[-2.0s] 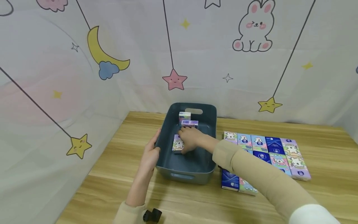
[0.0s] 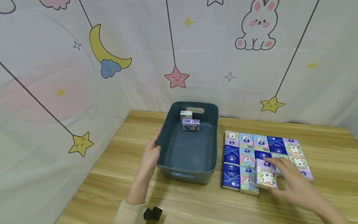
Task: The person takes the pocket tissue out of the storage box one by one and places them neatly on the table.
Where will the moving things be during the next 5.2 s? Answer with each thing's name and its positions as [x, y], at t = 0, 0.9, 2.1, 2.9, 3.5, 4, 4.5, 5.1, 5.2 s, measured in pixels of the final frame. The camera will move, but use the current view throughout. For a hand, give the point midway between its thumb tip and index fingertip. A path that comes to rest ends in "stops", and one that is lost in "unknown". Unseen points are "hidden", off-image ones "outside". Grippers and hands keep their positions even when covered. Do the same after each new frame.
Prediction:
lilac tissue pack with white cartoon character: [266, 174] [268, 183] [267, 187] stops
right hand: [260, 172] [262, 182] [255, 162] [201, 122] [191, 122] [183, 125] [186, 128] stops

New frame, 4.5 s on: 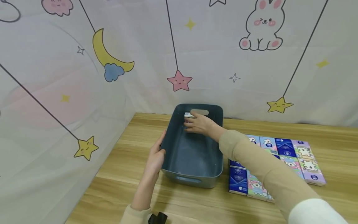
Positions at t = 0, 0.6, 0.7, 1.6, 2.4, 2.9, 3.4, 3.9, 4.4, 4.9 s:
purple tissue pack with cartoon character in red: [195, 129] [196, 129] [196, 129] [202, 129] [254, 150] [279, 170] [299, 187] [299, 193] stops
right hand: [190, 130] [190, 129] [191, 129] [201, 128] [251, 151] [276, 169] [296, 185] [294, 193] stops

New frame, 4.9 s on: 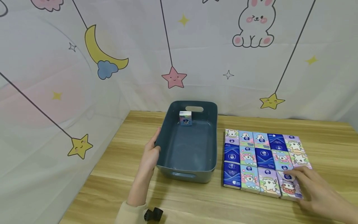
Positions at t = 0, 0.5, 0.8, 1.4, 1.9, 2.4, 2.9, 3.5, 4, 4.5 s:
purple tissue pack with cartoon character in red: [290, 185] [289, 185] [286, 193] stops
right hand: [283, 185] [280, 185] [275, 178] [237, 142] [206, 117] [191, 113] [183, 116] [183, 116] [182, 120] [184, 120]

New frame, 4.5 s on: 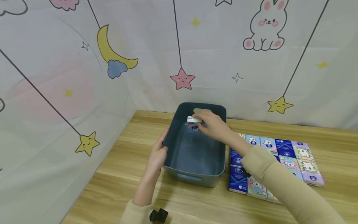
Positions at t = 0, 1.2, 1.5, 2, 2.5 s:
pastel blue tissue pack: [195, 124] [303, 170] [323, 191] [327, 203] [323, 204]
right hand: [192, 121] [300, 154] [315, 173] [319, 183] [317, 185]

